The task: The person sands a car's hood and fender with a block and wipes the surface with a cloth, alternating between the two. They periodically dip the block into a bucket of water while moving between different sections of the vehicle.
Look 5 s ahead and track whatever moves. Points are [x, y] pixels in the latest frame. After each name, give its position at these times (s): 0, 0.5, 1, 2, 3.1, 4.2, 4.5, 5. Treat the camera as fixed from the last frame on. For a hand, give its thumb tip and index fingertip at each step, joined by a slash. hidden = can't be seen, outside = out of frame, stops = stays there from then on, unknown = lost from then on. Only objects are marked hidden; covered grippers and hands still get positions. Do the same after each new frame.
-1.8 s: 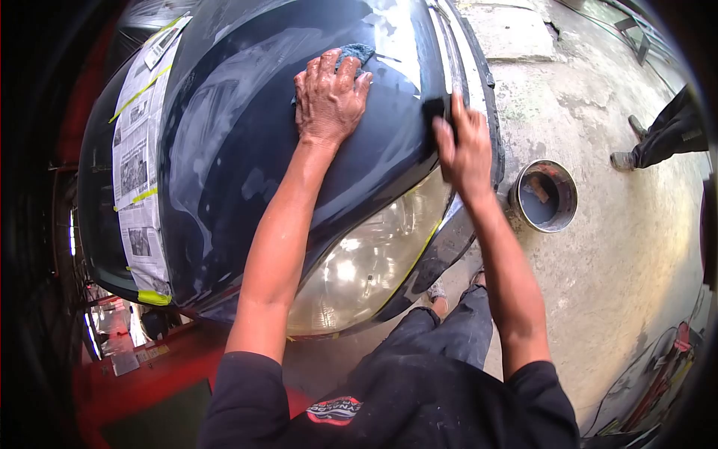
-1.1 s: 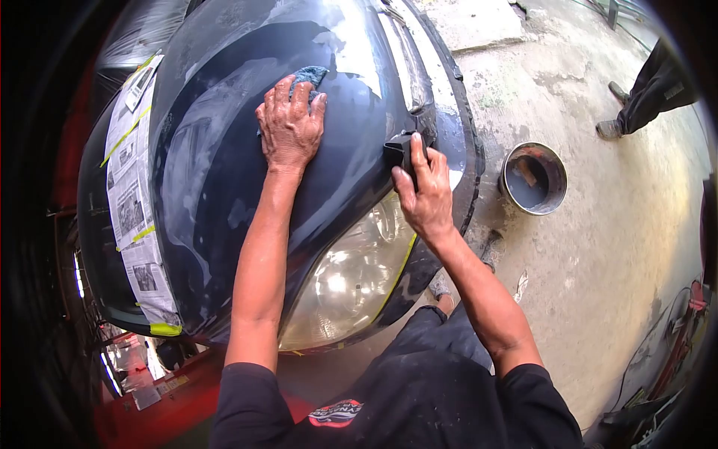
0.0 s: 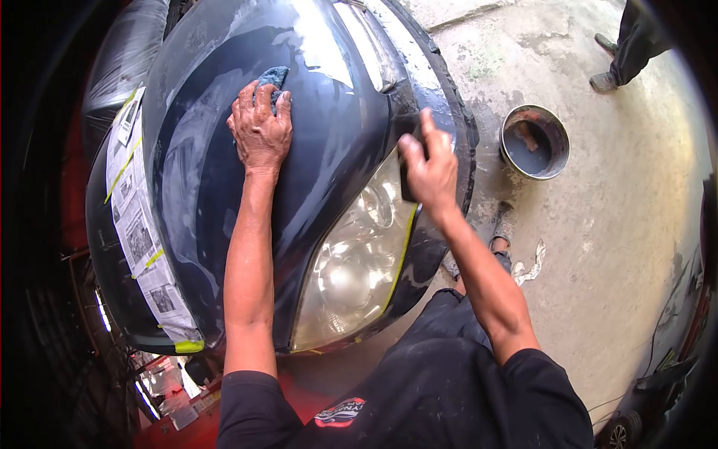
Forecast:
blue cloth: [270, 81] [262, 87] [257, 92] [304, 213] [241, 335] [232, 352] [232, 355] [239, 360]
black sanding block: [411, 163] [367, 143] [370, 141] [368, 162] [309, 230] [245, 302] [227, 333] [223, 348]
left hand: [286, 94]/[272, 89] [285, 94]/[271, 88] [282, 97]/[267, 88] [342, 216]/[317, 206] [251, 332]/[248, 334] [239, 349]/[234, 349] [238, 352]/[234, 352] [243, 357]/[238, 359]
right hand: [402, 141]/[425, 110] [362, 162]/[374, 118] [369, 132]/[370, 92] [356, 148]/[352, 111] [331, 220]/[297, 244] [262, 298]/[242, 311] [239, 328]/[225, 340] [229, 343]/[219, 352]

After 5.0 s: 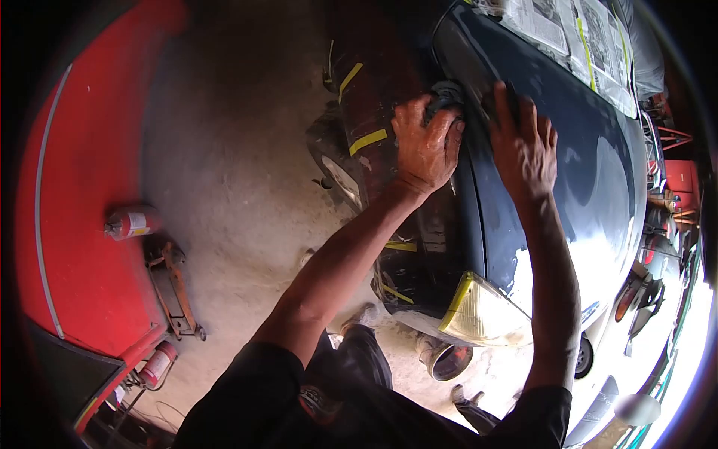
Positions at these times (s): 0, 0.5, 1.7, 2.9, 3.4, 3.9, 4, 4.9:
blue cloth: [445, 98] [297, 181] [243, 300] [241, 306] [242, 290] [237, 204] [290, 145] [480, 75]
black sanding block: [499, 103] [472, 57] [520, 161] hidden hidden [526, 141] [492, 83] [550, 281]
left hand: [455, 124]/[458, 109] [293, 184]/[293, 180] [251, 287]/[250, 285] [248, 291]/[247, 290] [249, 275]/[246, 274] [239, 180]/[235, 188] [295, 126]/[296, 122] [485, 96]/[489, 84]
right hand: [500, 125]/[500, 87] [475, 75]/[467, 36] [513, 178]/[519, 143] [466, 72]/[448, 33] [435, 52]/[438, 21] [512, 156]/[520, 128] [488, 107]/[489, 68] [543, 290]/[547, 270]

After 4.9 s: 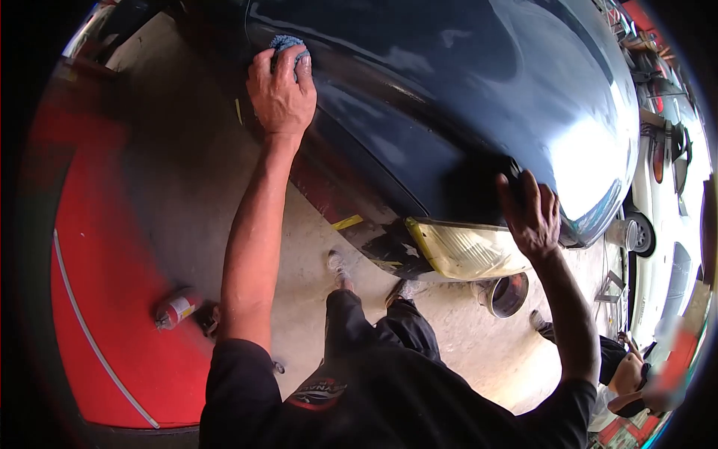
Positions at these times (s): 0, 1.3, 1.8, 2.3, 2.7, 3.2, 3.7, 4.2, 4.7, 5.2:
black sanding block: [513, 182] [362, 85] [500, 163] [557, 195] [569, 219] [505, 144] [412, 81] [408, 71] [379, 53] [324, 29]
left hand: [306, 58]/[302, 47] [304, 60]/[299, 49] [305, 60]/[301, 49] [302, 59]/[299, 48] [305, 59]/[299, 49] [307, 61]/[303, 51] [307, 61]/[302, 51] [306, 63]/[302, 46] [304, 62]/[299, 42] [298, 63]/[282, 40]
right hand: [514, 195]/[498, 172] [376, 107]/[350, 74] [499, 184]/[481, 146] [547, 198]/[564, 170] [565, 225]/[585, 205] [490, 162]/[488, 122] [413, 101]/[395, 63] [405, 98]/[384, 59] [395, 83]/[364, 47] [338, 51]/[302, 20]

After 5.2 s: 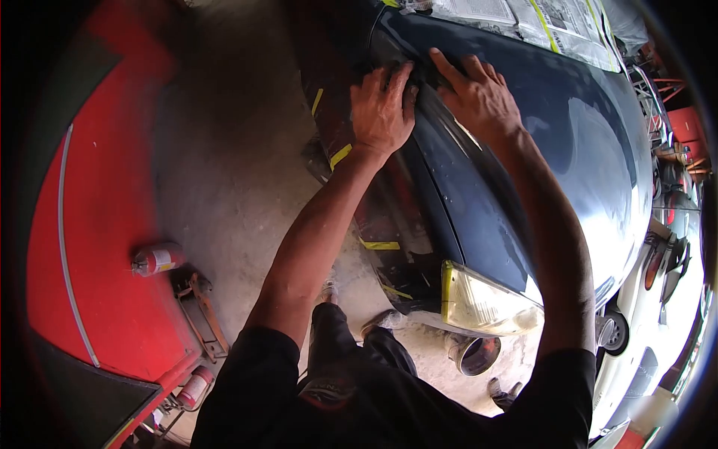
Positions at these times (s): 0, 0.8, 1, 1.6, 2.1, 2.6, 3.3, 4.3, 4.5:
blue cloth: [404, 81] [409, 71] [424, 44] [558, 266] [462, 59] [382, 6] outside stops
black sanding block: [451, 74] [508, 120] [568, 283] [572, 309] [567, 294] [408, 43] [434, 68] [456, 91] [386, 15]
left hand: [411, 90]/[411, 63] [412, 85]/[417, 65] [429, 52]/[432, 31] [571, 299]/[585, 284] [458, 74]/[461, 60] [375, 15]/[380, 4] [359, 12]/outside stops
right hand: [452, 98]/[439, 57] [489, 137]/[496, 96] [568, 280]/[587, 269] [573, 310]/[594, 305] [563, 297]/[586, 290] [396, 63]/[401, 26] [428, 97]/[418, 54] [445, 105]/[450, 66] [380, 31]/[383, 2]

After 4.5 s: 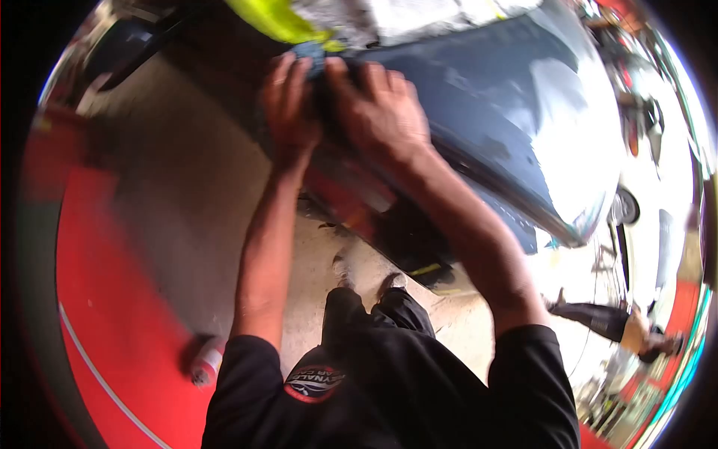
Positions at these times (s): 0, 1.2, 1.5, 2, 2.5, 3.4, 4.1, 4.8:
blue cloth: [307, 57] [320, 66] [378, 73] [492, 102] [493, 107] [495, 107] [490, 111] [557, 224]
black sanding block: [352, 81] [536, 201] [571, 225] [576, 216] [579, 230] [579, 235] [574, 236] [560, 281]
left hand: [310, 82]/[306, 61] [316, 82]/[313, 58] [374, 87]/[380, 67] [491, 116]/[495, 98] [492, 120]/[496, 102] [494, 120]/[495, 100] [490, 126]/[491, 104] [554, 251]/[559, 250]
right hand: [354, 102]/[341, 64] [529, 211]/[554, 188] [567, 226]/[580, 218] [579, 212]/[595, 203] [580, 229]/[596, 226] [578, 235]/[592, 232] [567, 237]/[589, 224] [570, 273]/[575, 269]

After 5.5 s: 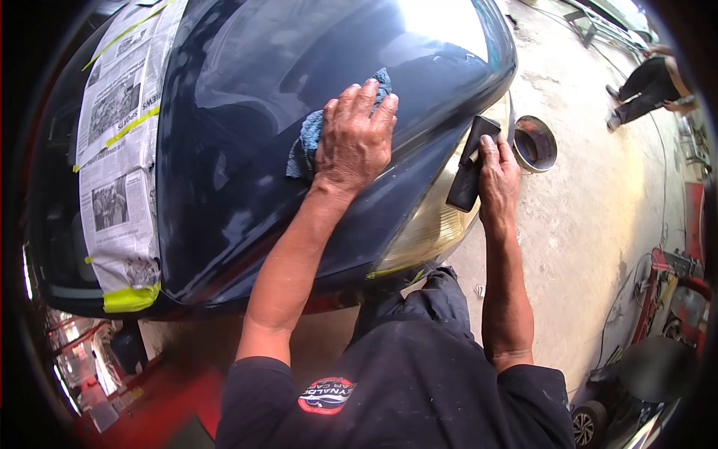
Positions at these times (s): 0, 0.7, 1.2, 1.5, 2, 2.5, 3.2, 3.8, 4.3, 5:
blue cloth: [320, 132] [327, 127] [324, 128] [322, 129] [328, 125] [326, 125] [442, 104] [285, 260] [220, 290] [260, 271]
black sanding block: [471, 164] [436, 163] [473, 159] [463, 144] [440, 157] [483, 122] [536, 219] [531, 207] [474, 216] [374, 259]
left hand: [389, 119]/[392, 97] [389, 121]/[393, 98] [387, 121]/[391, 99] [388, 121]/[393, 97] [388, 122]/[394, 99] [389, 121]/[394, 99] [489, 129]/[493, 118] [301, 267]/[295, 251] [236, 295]/[225, 287] [272, 285]/[265, 273]
right hand: [485, 136]/[492, 132] [455, 137]/[468, 137] [495, 123]/[504, 119] [481, 117]/[476, 122] [462, 132]/[474, 131] [504, 99]/[499, 111] [546, 202]/[548, 193] [534, 187]/[534, 162] [470, 215]/[468, 172] [380, 268]/[367, 243]

